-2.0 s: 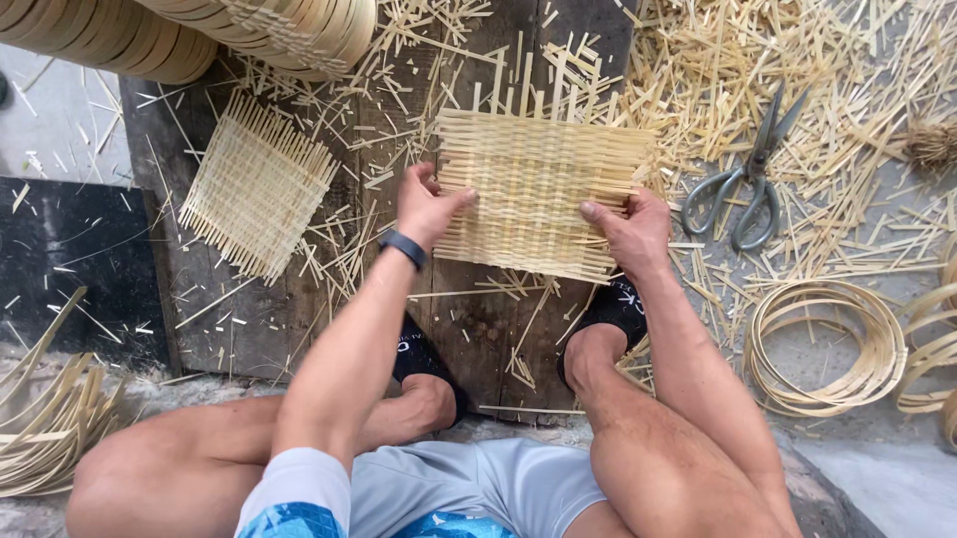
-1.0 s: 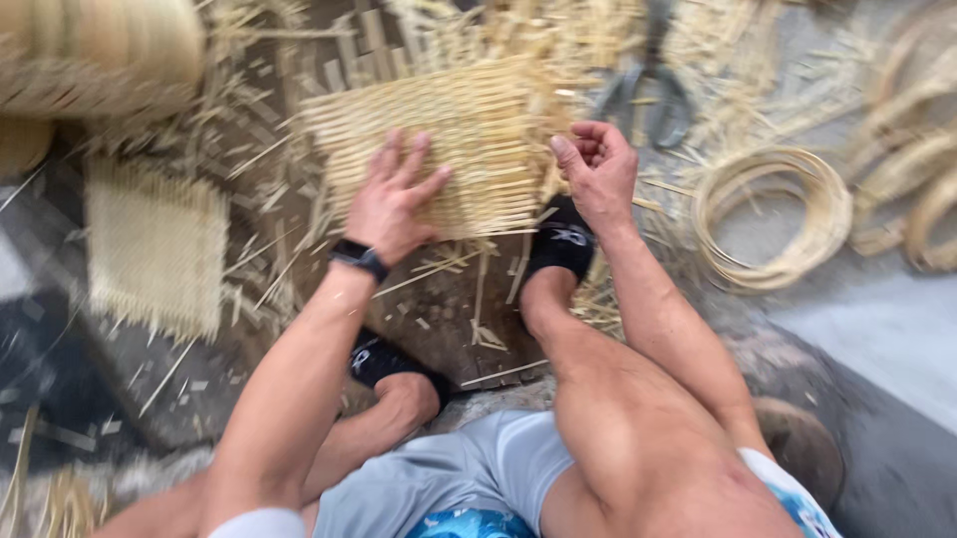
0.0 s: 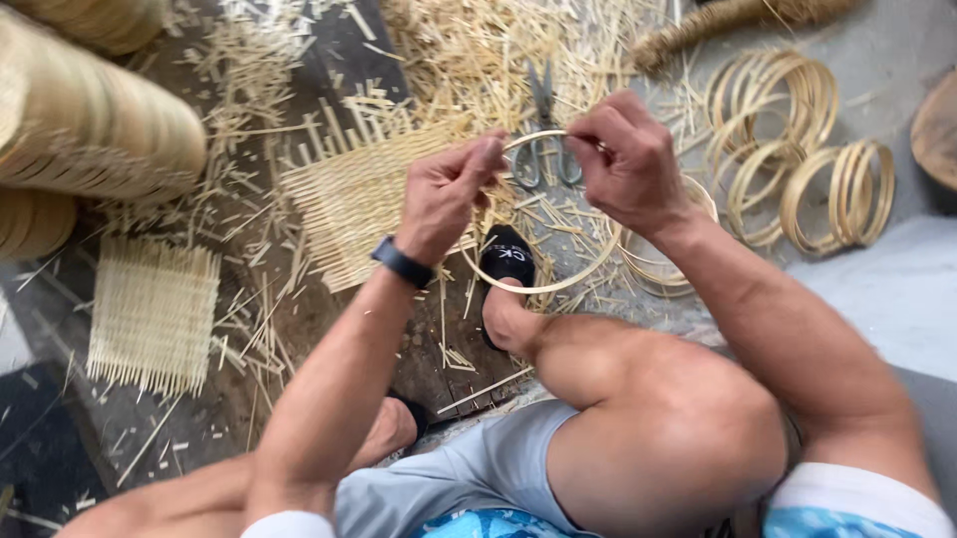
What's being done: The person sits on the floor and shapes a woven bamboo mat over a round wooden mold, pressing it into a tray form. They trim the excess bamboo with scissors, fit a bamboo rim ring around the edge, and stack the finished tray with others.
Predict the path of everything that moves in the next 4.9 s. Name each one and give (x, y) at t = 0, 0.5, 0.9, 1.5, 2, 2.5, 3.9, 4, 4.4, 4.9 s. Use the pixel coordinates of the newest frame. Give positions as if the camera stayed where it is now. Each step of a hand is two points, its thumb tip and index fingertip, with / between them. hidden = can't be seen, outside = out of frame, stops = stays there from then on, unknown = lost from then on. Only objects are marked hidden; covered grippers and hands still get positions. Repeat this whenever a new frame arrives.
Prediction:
woven bamboo mat: (374, 202) (374, 202) (374, 202) (374, 202) (374, 202) (374, 202) (365, 190) (368, 179) (376, 180) (366, 190)
thin bamboo rim ring: (541, 211) (464, 276) (357, 136) (405, 224) (379, 194) (395, 201) (397, 203) (399, 198) (405, 201) (399, 214)
left hand: (489, 151)/(498, 133) (330, 143)/(377, 229) (241, 180)/(278, 167) (315, 172)/(316, 202) (281, 176)/(297, 205) (342, 213)/(334, 205) (355, 163)/(347, 154) (376, 152)/(371, 143) (376, 157)/(377, 154) (377, 158)/(381, 160)
right hand: (574, 142)/(579, 137) (402, 218)/(397, 214) (464, 84)/(449, 131) (439, 134)/(473, 173) (445, 126)/(447, 163) (443, 176)/(444, 166) (411, 213)/(407, 165) (382, 274)/(359, 212) (385, 268)/(365, 230) (388, 159)/(391, 161)

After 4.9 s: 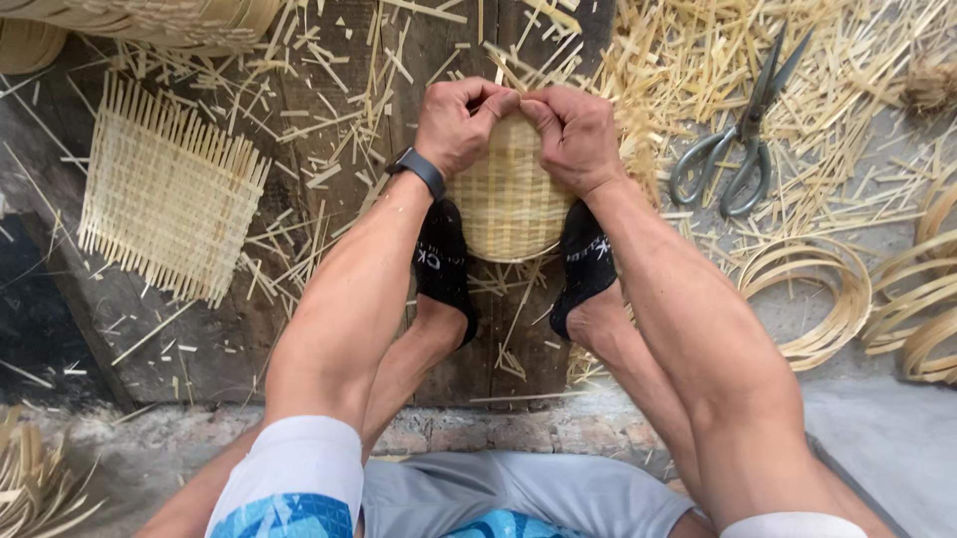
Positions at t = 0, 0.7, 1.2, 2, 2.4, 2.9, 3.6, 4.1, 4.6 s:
woven bamboo mat: (511, 182) (556, 205) (530, 213) (523, 190) (544, 198) (536, 198) stops
thin bamboo rim ring: (511, 179) (536, 151) (509, 198) (505, 178) (528, 181) (523, 181) (517, 181) stops
large metal scissors: (745, 131) (745, 131) (722, 131) (765, 65) (633, 174) (629, 155) (623, 157) (611, 152) (610, 152)
round wooden mold with knob: hidden hidden (507, 201) (503, 180) (528, 181) (523, 180) stops
left hand: (512, 93)/(513, 93) (524, 190)/(538, 183) (553, 233)/(505, 152) (551, 201)/(483, 128) (563, 216)/(559, 148) (549, 222)/(557, 152) (550, 209)/(522, 139) (550, 222)/(538, 148) (549, 220)/(537, 136)
right hand: (528, 102)/(528, 102) (776, 197)/(777, 192) (686, 174)/(716, 168) (711, 87)/(725, 112) (641, 202)/(676, 177) (663, 166)/(679, 166) (636, 190)/(669, 174) (639, 176)/(663, 161) (637, 172)/(665, 160)

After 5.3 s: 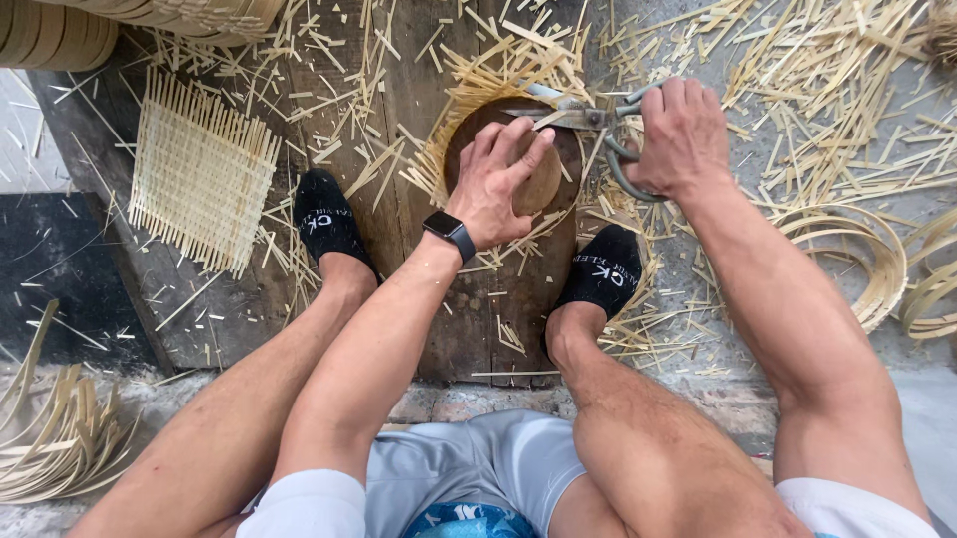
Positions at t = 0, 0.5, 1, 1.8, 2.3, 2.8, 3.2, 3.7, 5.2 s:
woven bamboo mat: (508, 157) (509, 156) (508, 159) (511, 163) (512, 177) (510, 185) (508, 186) (501, 191) (521, 192)
thin bamboo rim ring: (513, 161) (511, 163) (508, 164) (511, 163) (514, 177) (510, 185) (508, 186) (501, 191) (521, 192)
large metal scissors: (595, 118) (616, 130) (614, 132) (611, 124) (592, 128) (599, 136) (590, 139) (600, 141) (754, 75)
round wooden mold with knob: (516, 164) (514, 166) (510, 167) (512, 167) (514, 181) (512, 188) (509, 189) (500, 192) (515, 201)
left hand: (525, 217)/(556, 131) (539, 216)/(547, 129) (556, 205)/(507, 116) (546, 207)/(532, 124) (512, 241)/(554, 169) (515, 245)/(555, 187) (515, 247)/(535, 222) (520, 234)/(521, 234) (533, 126)/(521, 120)
right hand: (646, 137)/(671, 120) (659, 135)/(675, 138) (648, 145)/(676, 132) (646, 134)/(676, 124) (635, 141)/(667, 124) (652, 131)/(668, 134) (636, 145)/(656, 128) (634, 147)/(660, 135) (574, 184)/(587, 180)

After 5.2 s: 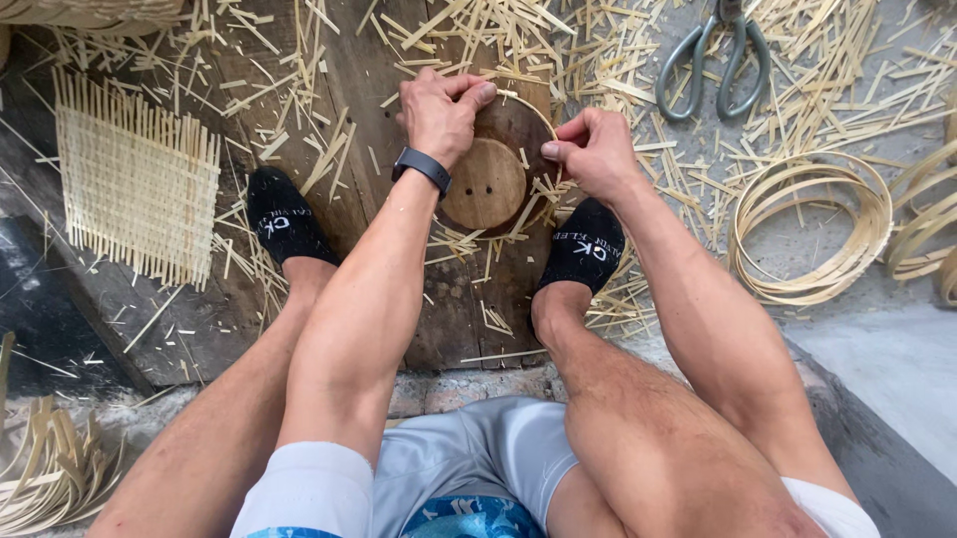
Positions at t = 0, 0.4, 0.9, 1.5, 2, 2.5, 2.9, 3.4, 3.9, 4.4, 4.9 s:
woven bamboo mat: (490, 161) (485, 156) (488, 151) (463, 149) (481, 135) (591, 106) (612, 107) (445, 102) (440, 72) hidden hidden
thin bamboo rim ring: (490, 161) (485, 156) (488, 151) (463, 149) (481, 135) (591, 106) (612, 107) (445, 102) (440, 72) hidden hidden
round wooden mold with knob: (486, 172) (482, 163) (484, 151) (465, 147) (577, 148) (710, 138) (745, 124) (694, 130) (683, 120) (686, 112) (695, 98)
left hand: (495, 87)/(482, 81) (410, 87)/(409, 94) (421, 152)/(417, 146) (424, 189)/(425, 177) (394, 105)/(401, 99) (553, 141)/(520, 105) (557, 133)/(518, 101) (361, 80)/(353, 60) (433, 176)/(451, 140) unknown
right hand: (546, 148)/(560, 142) (545, 159)/(560, 148) (557, 154)/(558, 152) (528, 165)/(559, 141) (607, 150)/(602, 73) (785, 147)/(742, 94) (755, 123)/(813, 86) (661, 132)/(737, 83) (648, 123)/(719, 74) (649, 115)/(729, 59) (687, 96)/(769, 43)

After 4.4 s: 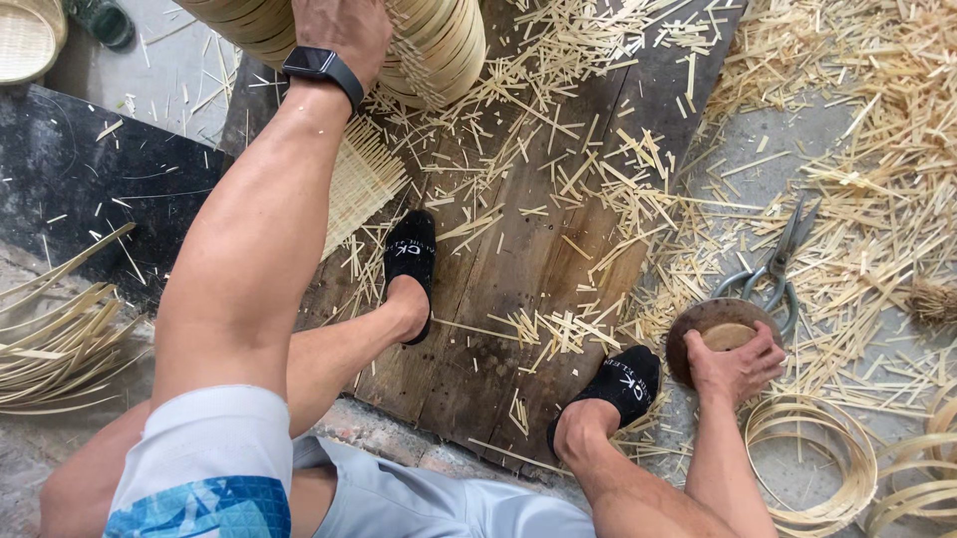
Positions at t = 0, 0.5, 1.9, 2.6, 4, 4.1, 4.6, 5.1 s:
pale woven bamboo mat: (344, 182) (344, 182) (573, 270) (575, 284) (577, 292) stops
thin bamboo rim ring: hidden hidden hidden hidden (798, 484) (747, 442) (632, 482) (645, 288)
round wooden mold with knob: (724, 342) (741, 333) hidden hidden hidden hidden hidden hidden
right hand: (693, 333)/(763, 321) (734, 329)/(797, 322) (657, 289)/(639, 285) (615, 304)/(622, 291) (884, 478)/(881, 470) (838, 420)/(823, 414) (618, 395)/(628, 393) (756, 300)/(714, 290)

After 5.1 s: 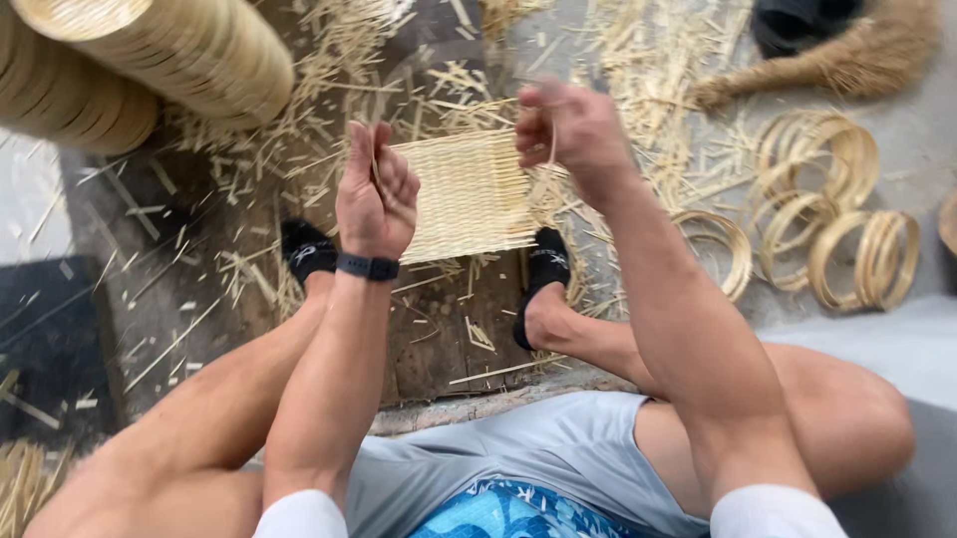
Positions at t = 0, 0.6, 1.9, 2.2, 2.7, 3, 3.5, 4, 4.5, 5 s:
pale woven bamboo mat: (456, 194) (456, 194) (456, 194) (456, 194) (448, 192) (468, 198) (452, 213) (448, 193) (445, 206) (455, 198)
thin bamboo rim ring: (464, 134) (469, 198) (450, 205) (455, 203) (454, 204) (465, 209) (456, 219) (454, 198) (445, 209) (454, 206)
large metal scissors: (597, 132) (597, 132) (597, 132) (597, 132) (597, 132) (597, 132) (597, 132) (597, 132) (597, 132) (595, 172)
left hand: (354, 128)/(393, 135) (396, 144)/(401, 154) (401, 213)/(392, 210) (405, 210)/(395, 207) (434, 155)/(428, 146) (451, 162)/(454, 164) (448, 160)/(450, 175) (470, 176)/(454, 157) (462, 272)/(448, 235) (486, 237)/(469, 174)
right hand: (529, 95)/(512, 114) (522, 124)/(549, 162) (501, 189)/(504, 180) (500, 186)/(504, 178) (462, 216)/(467, 163) (432, 278)/(422, 220) (458, 160)/(470, 177) (555, 116)/(562, 123) (586, 171)/(608, 157) (580, 215)/(594, 201)

